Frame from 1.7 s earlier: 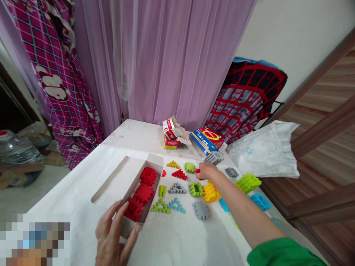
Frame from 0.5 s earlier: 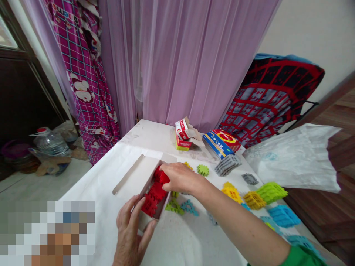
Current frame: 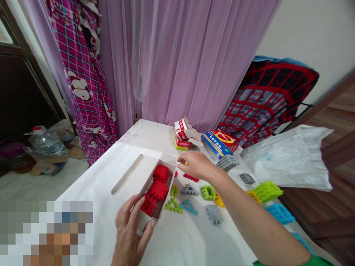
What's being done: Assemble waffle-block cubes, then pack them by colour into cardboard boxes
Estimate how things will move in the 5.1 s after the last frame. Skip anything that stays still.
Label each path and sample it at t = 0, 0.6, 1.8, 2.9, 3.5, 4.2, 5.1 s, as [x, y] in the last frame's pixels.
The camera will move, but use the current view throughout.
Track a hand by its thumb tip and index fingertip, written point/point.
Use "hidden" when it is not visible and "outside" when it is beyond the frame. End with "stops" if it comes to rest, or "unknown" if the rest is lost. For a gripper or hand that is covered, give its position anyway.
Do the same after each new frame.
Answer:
red triangular waffle block: [191, 177] [189, 175] [148, 202] [145, 205] [150, 203] stops
right hand: [180, 166]/[179, 164] [193, 179]/[189, 174] [157, 195]/[147, 191] [150, 211]/[146, 201] [157, 185]/[154, 186] [165, 178]/[160, 177] [155, 202]/[149, 197]

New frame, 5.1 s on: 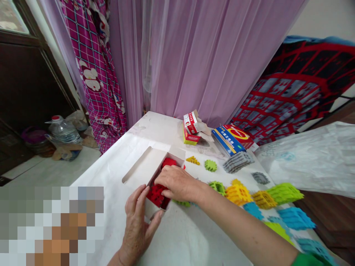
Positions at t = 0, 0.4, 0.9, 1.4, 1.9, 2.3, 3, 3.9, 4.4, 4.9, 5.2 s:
small red wheel piece: [184, 168] [184, 168] [184, 168] [184, 168] [184, 168] [184, 166] [172, 161] [168, 181] stops
left hand: [156, 207]/[148, 188] [155, 207]/[148, 188] [156, 207]/[155, 196] [156, 207]/[155, 196] [155, 208]/[154, 197] [152, 207]/[152, 196] [153, 208]/[152, 197] [153, 207]/[151, 198] [121, 187]/[116, 177] [113, 188]/[112, 178] [108, 183]/[111, 175]
right hand: [163, 192]/[157, 187] [176, 170]/[171, 169] [181, 170]/[177, 175] [176, 181]/[173, 184] [192, 162]/[186, 158] [182, 171]/[181, 165] [172, 165]/[171, 159] [184, 149]/[182, 152] [181, 167]/[177, 171] [177, 177]/[175, 171] [179, 176]/[173, 172]

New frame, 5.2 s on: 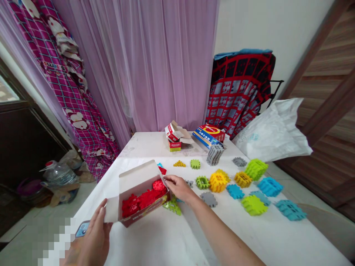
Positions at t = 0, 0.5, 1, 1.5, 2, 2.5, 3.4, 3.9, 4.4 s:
red cardboard box with white label: [142, 194] [135, 200] [136, 197] [134, 199] [135, 199] [135, 199] [147, 189] [149, 190] [145, 188]
red triangular waffle block: [163, 171] [159, 170] [161, 166] [133, 191] [140, 194] stops
left hand: [103, 204]/[106, 198] [103, 214]/[94, 207] [110, 211]/[103, 205] [107, 212]/[103, 206] [106, 213]/[103, 205] [103, 210]/[108, 202] [131, 196]/[128, 181] [126, 170]/[125, 168] [124, 167]/[127, 165]
right hand: [165, 181]/[160, 179] [166, 172]/[163, 168] [164, 169]/[164, 165] [141, 195]/[137, 188] [155, 174]/[150, 174] [157, 174]/[157, 172] [160, 181]/[163, 166] [162, 159]/[163, 157] [159, 157]/[159, 161]

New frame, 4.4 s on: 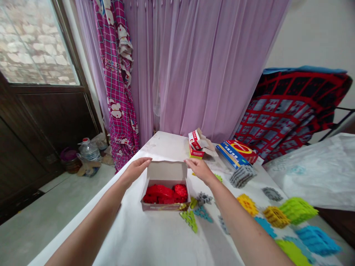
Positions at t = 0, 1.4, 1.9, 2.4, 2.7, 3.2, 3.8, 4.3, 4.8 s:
red cardboard box with white label: [166, 188] [166, 194] [167, 194] [167, 194] [167, 194] [166, 192] [169, 194] [171, 193] [158, 161]
left hand: [152, 161]/[152, 160] [144, 198]/[152, 192] [147, 201]/[155, 195] [160, 207]/[168, 199] [160, 205]/[167, 199] [162, 204]/[167, 199] [160, 197]/[163, 186] [159, 206]/[165, 179] [156, 164]/[151, 151]
right hand: [184, 161]/[182, 165] [188, 198]/[180, 192] [189, 200]/[180, 195] [188, 206]/[180, 199] [183, 204]/[178, 198] [177, 202]/[173, 198] [181, 199]/[177, 192] [201, 194]/[195, 188] [200, 202]/[192, 197]

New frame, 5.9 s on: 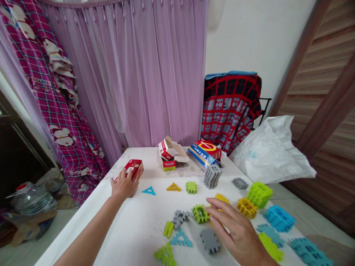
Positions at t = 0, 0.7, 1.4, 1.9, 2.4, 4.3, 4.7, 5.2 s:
red cardboard box with yellow ring logo: [209, 149] [209, 149] [205, 144] [202, 139] [161, 181] [130, 195] [119, 163] [119, 169]
blue cardboard box: [201, 157] [201, 157] [201, 157] [201, 157] [201, 157] [200, 143] [200, 146] [158, 197]
left hand: [136, 180]/[131, 170] [135, 204]/[132, 189] unknown
right hand: [215, 217]/[205, 210] [227, 151]/[227, 147] unknown

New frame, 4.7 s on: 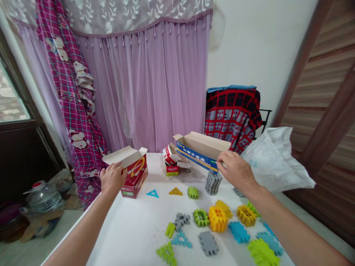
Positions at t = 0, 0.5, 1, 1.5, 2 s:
blue cardboard box: [201, 152] [163, 195] [132, 232] [132, 237] [139, 233]
left hand: [125, 170]/[125, 172] [118, 182]/[119, 178] [104, 236]/[105, 223] [109, 257]/[102, 234] outside/[141, 264]
right hand: [219, 161]/[219, 164] [200, 204]/[197, 208] [170, 204]/[168, 206] [162, 242]/[156, 245] outside

